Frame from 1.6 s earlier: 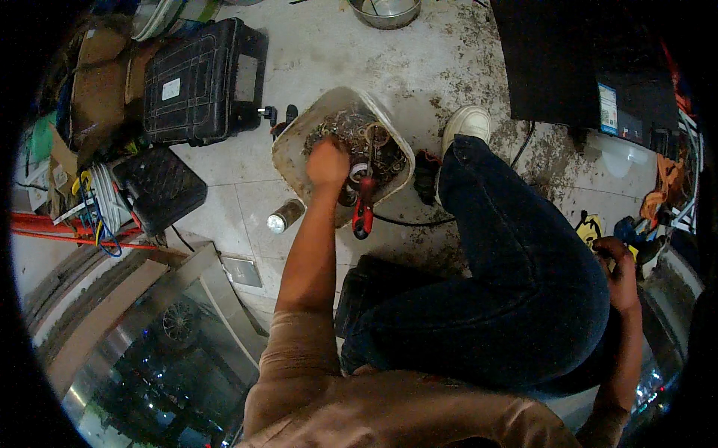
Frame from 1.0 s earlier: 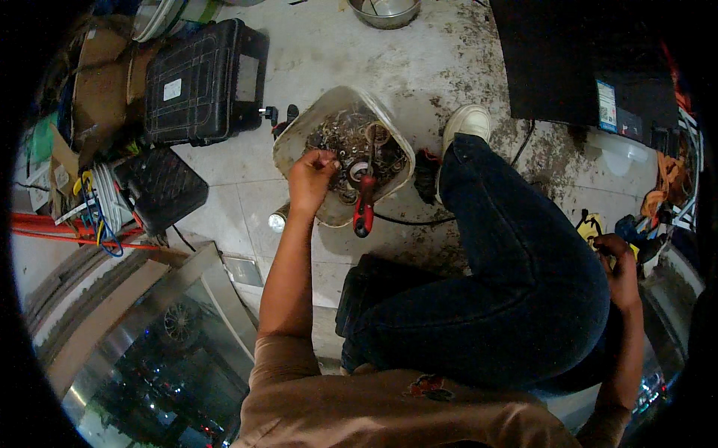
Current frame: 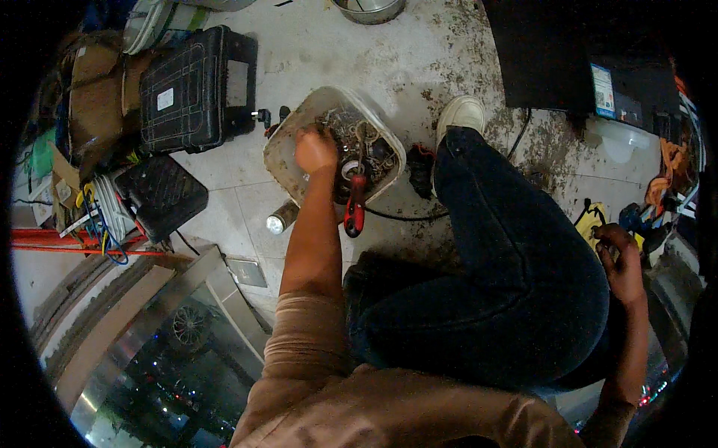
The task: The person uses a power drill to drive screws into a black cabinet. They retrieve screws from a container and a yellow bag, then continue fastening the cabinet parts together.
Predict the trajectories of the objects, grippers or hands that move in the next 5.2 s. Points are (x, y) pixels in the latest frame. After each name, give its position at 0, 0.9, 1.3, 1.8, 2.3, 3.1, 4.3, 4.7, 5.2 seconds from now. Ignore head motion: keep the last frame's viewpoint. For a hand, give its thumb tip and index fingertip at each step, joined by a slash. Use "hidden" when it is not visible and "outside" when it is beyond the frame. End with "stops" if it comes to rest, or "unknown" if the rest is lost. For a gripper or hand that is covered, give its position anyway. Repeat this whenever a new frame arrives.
small silver screw: hidden (292, 206) (291, 212) (289, 209) (287, 210) (299, 197) (311, 241) (311, 237) hidden
left hand: (326, 133)/(317, 133) (282, 210)/(288, 194) (279, 218)/(287, 206) (280, 211)/(287, 202) (280, 212)/(281, 196) (269, 191)/(294, 164) (322, 254)/(310, 193) (323, 244)/(318, 191) (297, 167)/(303, 138)
right hand: (604, 248)/(605, 235) (611, 242)/(611, 231) (615, 249)/(616, 237) (616, 257)/(618, 245) (618, 264)/(620, 253) (617, 260)/(619, 248) (616, 264)/(620, 251) (616, 264)/(620, 253) (619, 268)/(622, 257)

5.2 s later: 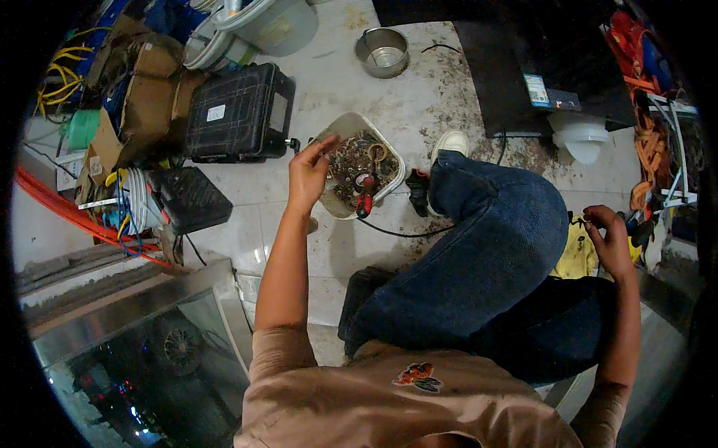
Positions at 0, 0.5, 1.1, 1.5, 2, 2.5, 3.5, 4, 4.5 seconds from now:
long thin screw: (583, 218) (580, 222) (637, 223) (594, 238) (589, 229) (592, 224) (614, 179) (624, 152) hidden
left hand: (325, 158)/(332, 138) (308, 137)/(310, 123) (581, 181)/(580, 184) (544, 201)/(544, 201) (543, 196)/(547, 195) (544, 182)/(546, 180) (555, 191)/(556, 186) (605, 118)/(606, 119) (604, 114)/(607, 117)
right hand: (591, 225)/(590, 215) (590, 229)/(591, 218) (634, 225)/(635, 218) (592, 241)/(593, 234) (587, 232)/(588, 225) (590, 227)/(590, 221) (589, 218)/(590, 212) (624, 157)/(624, 150) (623, 141)/(624, 132)

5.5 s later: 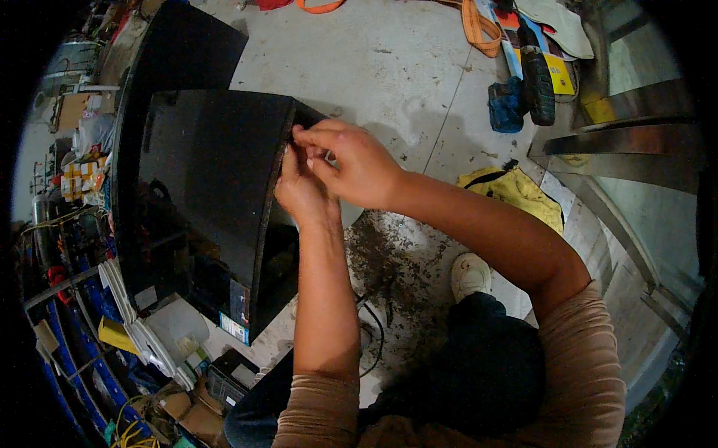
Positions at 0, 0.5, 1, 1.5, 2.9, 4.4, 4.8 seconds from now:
long thin screw: hidden (457, 131) (491, 142) (490, 144) (486, 153) stops
left hand: (284, 148)/(293, 131) (275, 152)/(277, 135) (268, 147)/(272, 134) (268, 142)/(271, 133) (273, 139)/(276, 133) (277, 139)/(283, 132) (277, 139)/(284, 133)
right hand: (316, 161)/(299, 135) (462, 153)/(458, 134) (498, 161)/(496, 145) (498, 163)/(495, 147) (496, 174)/(493, 159) stops

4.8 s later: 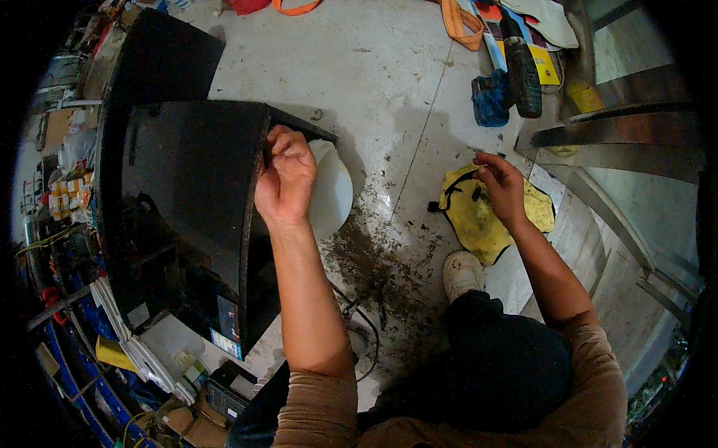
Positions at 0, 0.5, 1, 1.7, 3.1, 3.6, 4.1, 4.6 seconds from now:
left hand: (257, 147)/(263, 140) (393, 219)/(394, 217) (401, 234)/(396, 207) (269, 160)/(255, 121) (283, 174)/(288, 163) (262, 158)/(271, 138) (255, 160)/(270, 140) (251, 156)/(258, 138)
right hand: (482, 169)/(477, 156) (480, 170)/(476, 156) (413, 70)/(409, 58) (382, 14)/outside (326, 161)/(316, 159) (298, 178)/(277, 146) (300, 185)/(278, 150) (499, 114)/(510, 106)

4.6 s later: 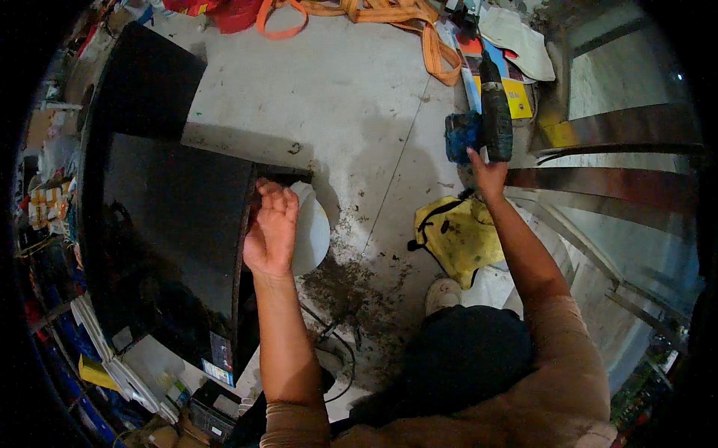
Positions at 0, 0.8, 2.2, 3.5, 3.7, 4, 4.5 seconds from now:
black and blue cordless drill: (488, 121) (429, 243) (422, 248) (416, 249) (415, 253) stops
right hand: (469, 152)/(480, 143) (443, 261)/(439, 220) (428, 279)/(427, 234) (422, 278)/(419, 240) (426, 271)/(424, 245) (425, 269)/(425, 245) (422, 276)/(423, 251)

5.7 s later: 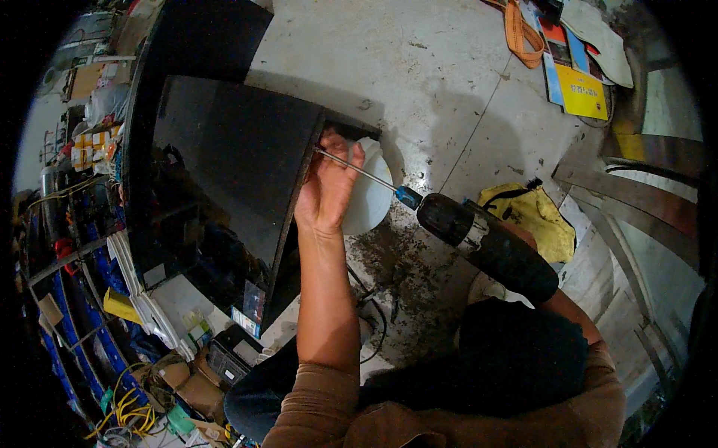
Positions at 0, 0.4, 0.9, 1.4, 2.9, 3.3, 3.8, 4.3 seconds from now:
black and blue cordless drill: (476, 236) (474, 238) (472, 240) (483, 242) (531, 125) stops
left hand: (293, 151)/(300, 136) (297, 152)/(300, 146) (293, 153)/(298, 146) (282, 163)/(294, 143) (408, 238)/(416, 227) (410, 262)/(410, 262) (209, 403)/(210, 397) (280, 405)/(282, 404)
right hand: (477, 259)/(480, 233) (476, 257)/(480, 237) (473, 257)/(477, 241) (489, 252)/(493, 232) (560, 238)/(564, 228) (555, 274)/(557, 265) (628, 361)/(639, 345) (519, 357)/(519, 340)

